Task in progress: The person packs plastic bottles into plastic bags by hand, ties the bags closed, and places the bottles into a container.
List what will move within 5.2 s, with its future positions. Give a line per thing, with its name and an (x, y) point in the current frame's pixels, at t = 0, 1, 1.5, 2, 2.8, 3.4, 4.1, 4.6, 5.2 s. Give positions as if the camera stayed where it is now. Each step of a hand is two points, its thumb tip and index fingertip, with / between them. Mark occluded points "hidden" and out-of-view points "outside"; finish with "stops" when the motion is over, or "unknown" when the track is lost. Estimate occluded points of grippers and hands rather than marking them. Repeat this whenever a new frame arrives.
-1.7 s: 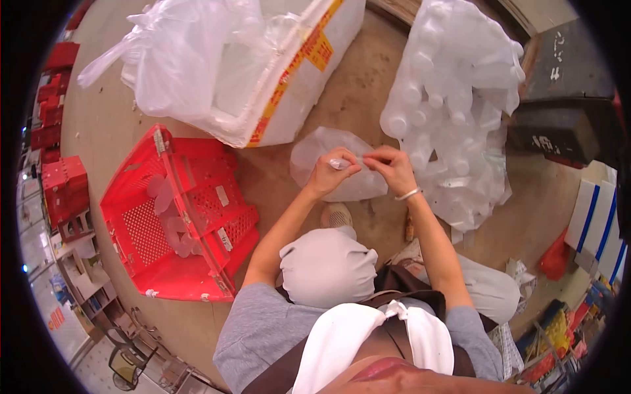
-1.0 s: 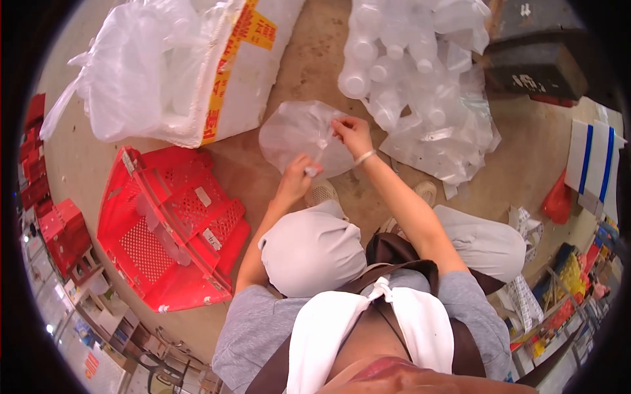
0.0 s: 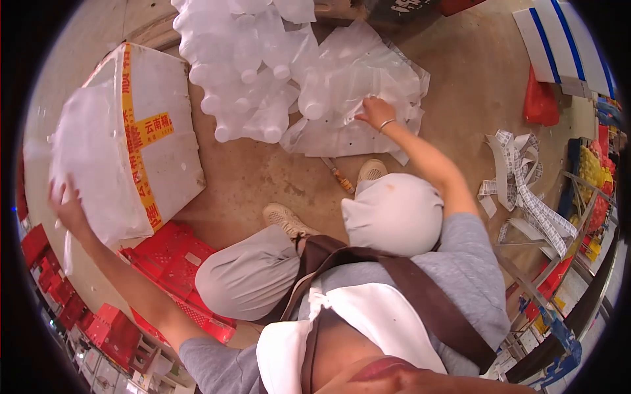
translucent plastic bag of bottles: (84, 158) (96, 217) stops
translucent plastic bag: hidden hidden (382, 104) (481, 98) (210, 202) (254, 185) (258, 185) (245, 187) (194, 197)
frosted plastic bottle: hidden hidden hidden hidden hidden hidden (255, 42) (197, 109) (217, 205)
stack of flat plastic bags: (363, 94) (366, 94) (359, 112) (374, 94) (261, 156) stops
left hand: (68, 176)/(55, 185) (349, 122)/(344, 122) (334, 142)/(331, 141) (390, 124)/(383, 116) (198, 197)/(194, 190) (236, 187)/(214, 168) (229, 191)/(231, 188) (213, 191)/(216, 184) (179, 214)/(184, 217)
right hand: (358, 113)/(366, 106) (400, 129)/(409, 104) (404, 119)/(405, 106) (547, 113)/(546, 111) (219, 207)/(235, 185) (279, 30)/(256, 36) (283, 33)/(251, 37) (225, 116)/(211, 77) (211, 99)/(217, 91)

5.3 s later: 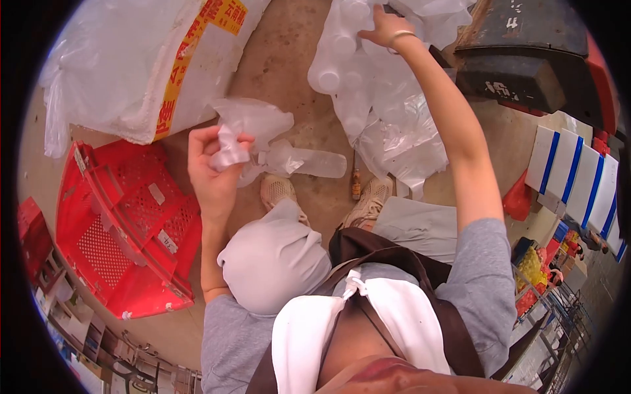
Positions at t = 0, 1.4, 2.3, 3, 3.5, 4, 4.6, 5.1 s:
translucent plastic bag: (248, 130) (238, 103) (249, 83) (288, 122) (288, 117) (279, 123) (294, 149) (283, 147)
frosted plastic bottle: hidden hidden hidden (356, 109) (426, 121) (300, 124) hidden hidden
left hand: (235, 139)/(226, 136) (224, 144)/(221, 117) (258, 137)/(258, 108) (265, 123)/(267, 90) (280, 131)/(275, 94) (243, 142)/(245, 117) (245, 190)/(245, 142) (285, 152)/(291, 151)
right hand: (367, 30)/(379, 14) (289, 165)/(284, 142) (249, 109)/(243, 109) (348, 89)/(353, 68) (470, 132)/(486, 122) (343, 167)/(346, 151) (357, 206)/(357, 198) (296, 159)/(293, 144)

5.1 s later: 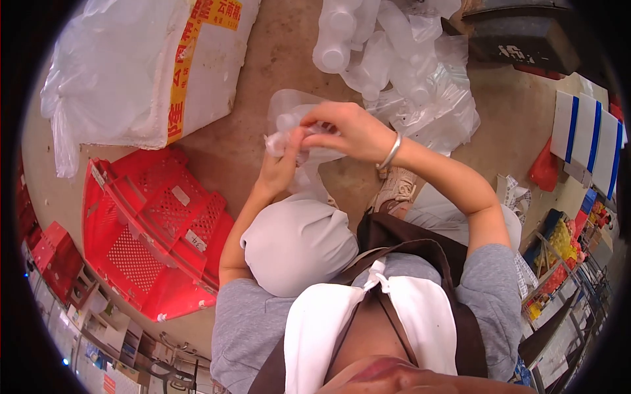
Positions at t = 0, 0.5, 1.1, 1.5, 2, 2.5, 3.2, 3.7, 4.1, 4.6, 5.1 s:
translucent plastic bag: (301, 133) (300, 141) (302, 135) (306, 126) (302, 122) (298, 126) hidden (115, 20) hidden hidden hidden
translucent plastic bag: hidden hidden hidden hidden hidden hidden hidden (446, 95) (467, 116) (473, 132) (390, 65)
stack of flat plastic bags: (436, 106) (436, 106) (436, 106) (436, 106) (436, 106) (436, 106) (450, 105) (448, 93) (441, 89) stops
left hand: (302, 137)/(309, 135) (288, 157)/(291, 151) (269, 173)/(264, 176) (309, 141)/(301, 132) (288, 145)/(295, 141) (287, 155)/(284, 150) unknown
right hand: (313, 142)/(308, 128) (300, 143)/(295, 138) (321, 110)/(318, 116) (300, 146)/(291, 138) (298, 128)/(292, 117) (275, 140)/(275, 139) (454, 87)/(456, 87) (439, 105)/(440, 106) (469, 129)/(472, 126) (459, 135)/(470, 114) (489, 128)/(488, 105)

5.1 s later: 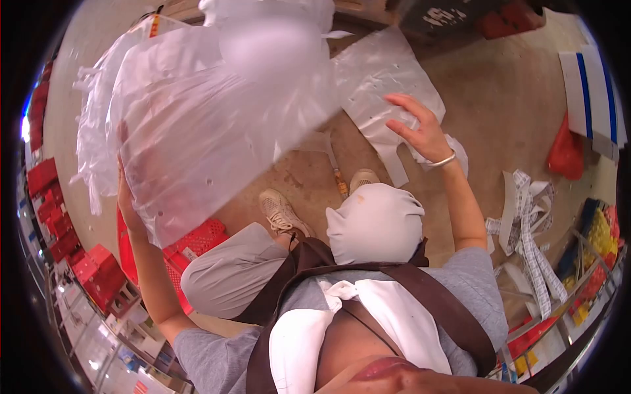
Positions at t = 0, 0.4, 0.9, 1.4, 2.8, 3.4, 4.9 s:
translucent plastic bag: (212, 128) (207, 164) (238, 166) (247, 163) (214, 174) (204, 181) (184, 174)
crumpled clear plastic bag: (449, 156) (448, 142) stops
left hand: (118, 156)/(128, 132) (159, 213)/(150, 205) (212, 201)/(208, 196) (241, 169)/(241, 160) (196, 181)/(195, 178) (188, 190)/(185, 167) (181, 209)/(172, 176)
right hand: (390, 125)/(389, 98) (217, 140)/(219, 143) (237, 150)/(263, 152) (304, 60)/(313, 36) (241, 100)/(236, 96) (266, 104)/(261, 92) (232, 88)/(239, 86)

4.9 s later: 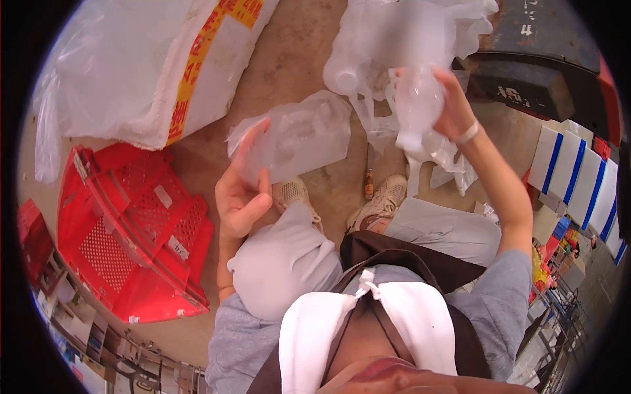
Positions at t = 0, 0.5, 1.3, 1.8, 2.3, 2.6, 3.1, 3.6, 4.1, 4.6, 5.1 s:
translucent plastic bag: (294, 136) (277, 142) (264, 148) (278, 142) (280, 135) (275, 140) (270, 137) (274, 140) (304, 188) hidden outside
shrink-wrapped pack of bottles: (404, 47) (404, 47) (404, 47) (404, 47) (404, 47) (404, 47) (404, 47) (404, 47) (404, 47) (404, 47) (422, 41)
frosted plastic bottle: (418, 106) (267, 144) hidden hidden hidden hidden hidden hidden hidden hidden hidden
left hand: (268, 197)/(251, 129) (221, 195)/(210, 134) (320, 162)/(322, 143) (279, 150)/(284, 147) (239, 160)/(243, 156) (278, 143)/(275, 146) (288, 149)/(285, 145) (273, 176)/(272, 172) (124, 176)/(129, 149) unknown
right hand: (433, 74)/(403, 63) (296, 153)/(281, 118) (296, 156)/(292, 138) (295, 128)/(288, 127) (315, 109)/(310, 119) (288, 138)/(287, 129) (287, 145)/(283, 139) (293, 111)/(297, 116) (507, 251)/(552, 252) (475, 114)/(474, 108) (457, 55)/(453, 49)

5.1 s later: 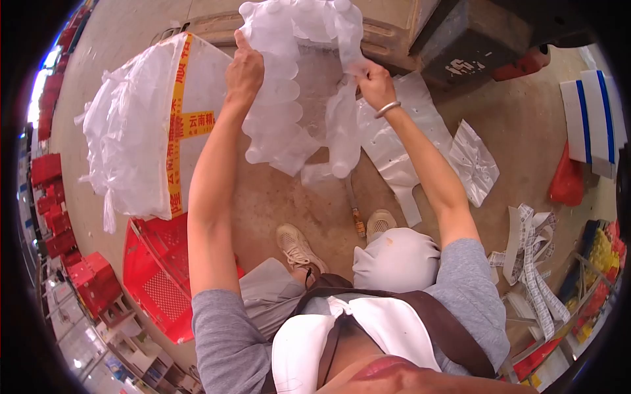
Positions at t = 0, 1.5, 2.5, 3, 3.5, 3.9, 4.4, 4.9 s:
shrink-wrapped pack of bottles: (301, 89) (288, 166) (297, 144) (290, 153) (303, 159) (309, 153) (316, 153) (316, 153)
frosted plastic bottle: hidden hidden (335, 129) (324, 127) (343, 124) (338, 140) (342, 138) (353, 142)
left hand: (257, 53)/(237, 36) (235, 123)/(239, 127) (250, 105)/(251, 112) (303, 159)/(292, 134) (350, 132)/(338, 111) (342, 164)/(337, 147) (332, 158)/(332, 150) (376, 167)/(378, 161)
right hand: (353, 72)/(351, 68) (281, 105)/(285, 103) (303, 84)/(304, 93) (333, 94)/(335, 92) (360, 136)/(365, 133) (388, 102)/(386, 106) (402, 128)/(410, 123) (408, 119)/(414, 119)

